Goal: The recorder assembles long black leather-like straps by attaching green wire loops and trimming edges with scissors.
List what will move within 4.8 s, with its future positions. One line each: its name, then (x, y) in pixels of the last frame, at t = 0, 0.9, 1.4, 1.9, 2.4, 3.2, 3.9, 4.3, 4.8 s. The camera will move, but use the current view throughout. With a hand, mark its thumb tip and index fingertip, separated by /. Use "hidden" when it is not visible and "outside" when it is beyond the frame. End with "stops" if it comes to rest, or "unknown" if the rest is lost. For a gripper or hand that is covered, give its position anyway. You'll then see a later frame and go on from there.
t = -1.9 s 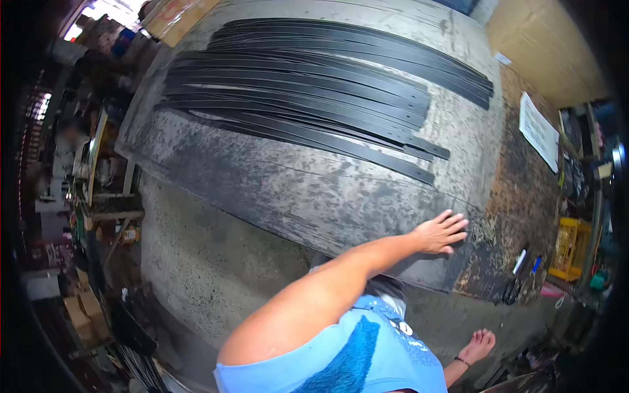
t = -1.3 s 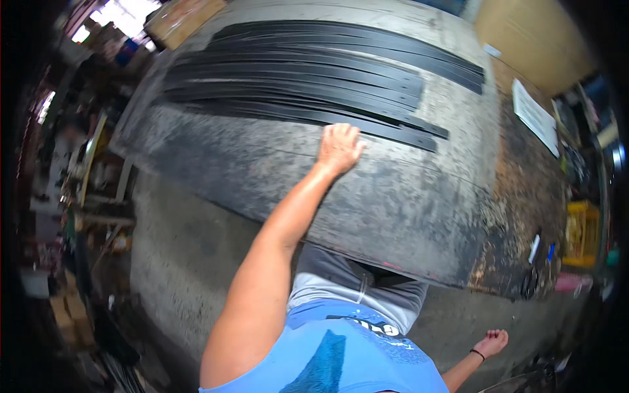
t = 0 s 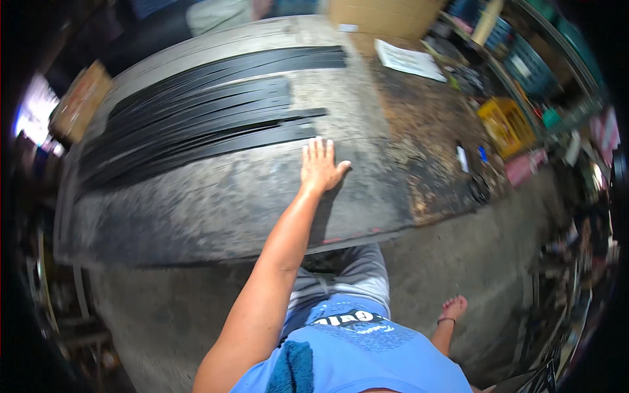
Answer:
long black leather strap: (201, 153) (201, 153) (201, 153) (196, 156) (168, 189) (225, 238) (213, 211) (202, 205) (204, 205)
small curved green wire: hidden (449, 308) hidden hidden hidden hidden hidden hidden (400, 177)
left hand: (348, 161)/(328, 140) (389, 200)/(378, 167) (294, 145)/(284, 142) (264, 148)/(252, 143) (261, 177)/(255, 169) (412, 262)/(414, 243) (310, 209)/(314, 192) (295, 200)/(295, 187) (313, 199)/(313, 187)
right hand: (456, 298)/(459, 295) (448, 316)/(452, 313) (447, 328)/(443, 326) (452, 295)/(446, 294) (443, 275)/(439, 273) (435, 272)/(433, 269) (443, 304)/(441, 303) (486, 273)/(484, 272) (408, 189)/(405, 188)

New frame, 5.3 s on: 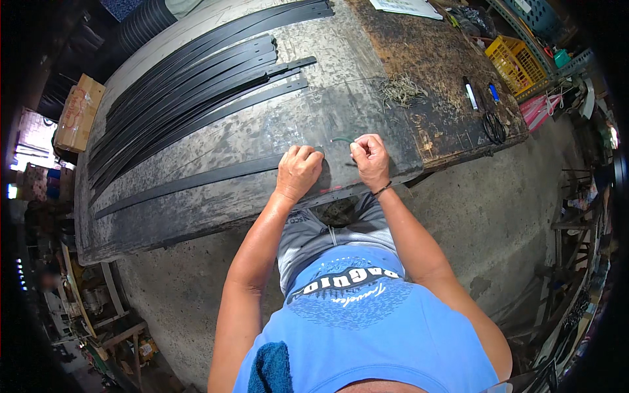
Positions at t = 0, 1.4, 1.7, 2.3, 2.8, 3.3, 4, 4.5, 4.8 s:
small curved green wire: (343, 140) (355, 138) (416, 116) (417, 114) (337, 133) (328, 143) (327, 144) (330, 139) (353, 124)
left hand: (317, 161)/(319, 158) (316, 164)/(316, 161) (327, 155)/(327, 152) (309, 121)/(304, 121) (313, 150)/(312, 149) (312, 148)/(312, 149) (311, 149)/(310, 149) (317, 90)/(318, 87) (350, 64)/(357, 57)
right hand: (353, 143)/(356, 147) (364, 140)/(367, 143) (421, 126)/(419, 126) (425, 126)/(422, 126) (346, 139)/(351, 142) (337, 147)/(342, 145) (336, 148)/(341, 146) (339, 143)/(344, 144) (359, 131)/(361, 137)

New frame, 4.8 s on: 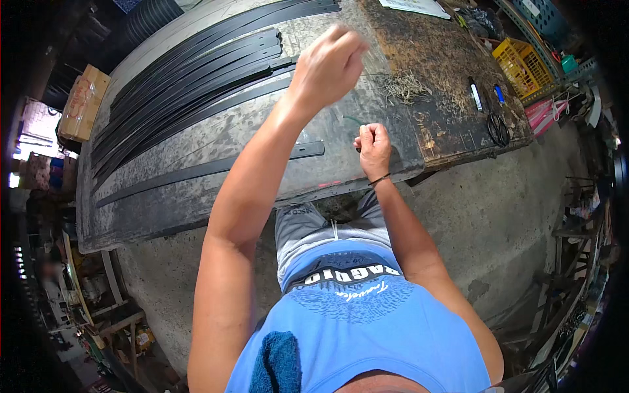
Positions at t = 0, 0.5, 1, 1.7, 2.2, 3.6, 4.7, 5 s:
small curved green wire: (353, 119) (354, 115) (355, 116) (333, 137) (333, 137) (338, 133) (331, 142) (350, 122)
left hand: (349, 59)/(356, 52) (304, 147)/(307, 141) (317, 153)/(318, 143) (314, 152)/(314, 148) (315, 155)/(316, 149) (313, 164)/(313, 159) (335, 192)/(324, 188) (324, 169)/(322, 152)
right hand: (359, 127)/(361, 132) (364, 124)/(363, 128) (364, 124)/(362, 129) (344, 141)/(348, 143) (345, 141)/(349, 143) (346, 138)/(350, 141) (342, 145)/(346, 144) (359, 131)/(359, 133)

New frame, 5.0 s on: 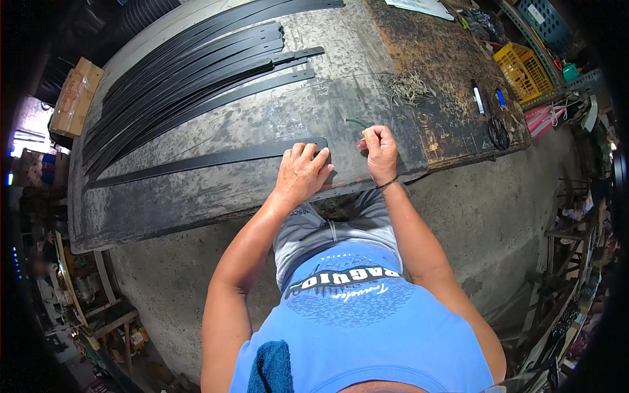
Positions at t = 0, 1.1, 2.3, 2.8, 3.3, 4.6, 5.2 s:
small curved green wire: (357, 122) (340, 138) (334, 140) (334, 141) (346, 130) (407, 123) (478, 146)
left hand: (328, 168)/(327, 151) (316, 154)/(313, 149) (319, 157)/(315, 153) (319, 157)/(315, 153) (327, 161)/(326, 147) (321, 160)/(321, 140) (329, 151)/(315, 150)
right hand: (366, 131)/(365, 133) (347, 142)/(351, 143) (344, 145)/(349, 144) (345, 146)/(350, 144) (355, 137)/(359, 138) (421, 134)/(419, 132) (482, 142)/(479, 143)

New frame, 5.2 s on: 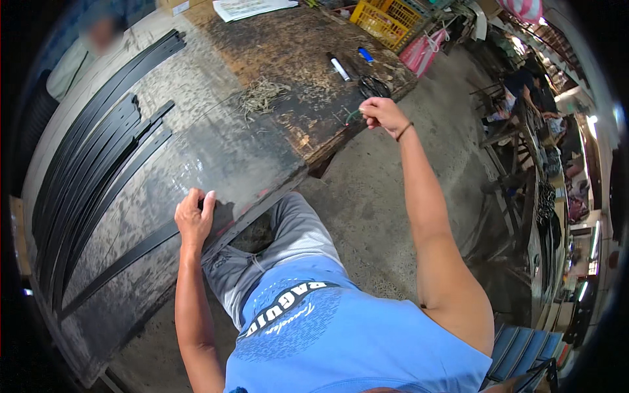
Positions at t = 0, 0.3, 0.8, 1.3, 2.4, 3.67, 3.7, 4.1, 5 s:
long black leather strap: (128, 258) (130, 255) (127, 257) (124, 262) (119, 271) (107, 278) (106, 279) (105, 281) (115, 276)
large black scissors: (366, 83) (366, 83) (363, 80) (392, 89) (222, 226) (204, 225) (203, 225) (198, 229) (222, 195)
left hand: (214, 196)/(202, 201) (207, 196)/(202, 202) (195, 199)/(194, 206) (212, 210)/(201, 197) (183, 211)/(178, 202) (149, 227)/(159, 217) (148, 228)/(158, 218) (149, 229)/(157, 217) (180, 204)/(164, 183)
right hand: (360, 107)/(359, 109) (349, 111)/(351, 112) (370, 89)/(371, 81) (390, 95)/(400, 80) (243, 252)/(235, 211) (231, 251)/(217, 211) (229, 251)/(215, 212) (224, 253)/(208, 215) (233, 225)/(232, 187)

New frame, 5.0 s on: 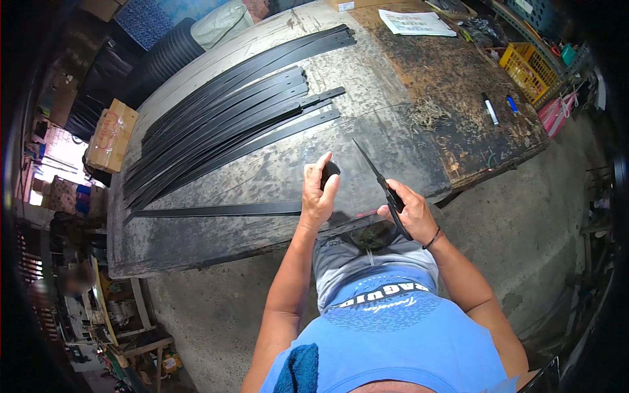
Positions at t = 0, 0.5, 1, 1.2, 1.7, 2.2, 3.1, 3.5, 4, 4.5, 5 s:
long black leather strap: (236, 209) (248, 209) (254, 208) (255, 209) (257, 207) (203, 219) (247, 197) (228, 187) (231, 191) stops
large black scissors: (382, 183) (404, 192) (418, 195) (421, 192) (430, 195) (516, 132) (503, 113) stops
left hand: (331, 177)/(323, 154) (357, 177)/(346, 159) (367, 191)/(358, 174) (367, 192)/(358, 174) (369, 194)/(369, 172) (290, 210)/(289, 194) (360, 176)/(359, 160) (333, 145)/(324, 129) (264, 131)/(256, 128) (267, 127)/(253, 123) (236, 140)/(237, 124)
right hand: (376, 212)/(386, 181) (397, 212)/(404, 186) (409, 210)/(412, 193) (413, 208)/(415, 193) (417, 210)/(421, 192) (506, 134)/(518, 131) (501, 141)/(498, 135) (502, 151)/(498, 142) (521, 203)/(522, 199) (500, 280)/(499, 280) (517, 212)/(517, 208)

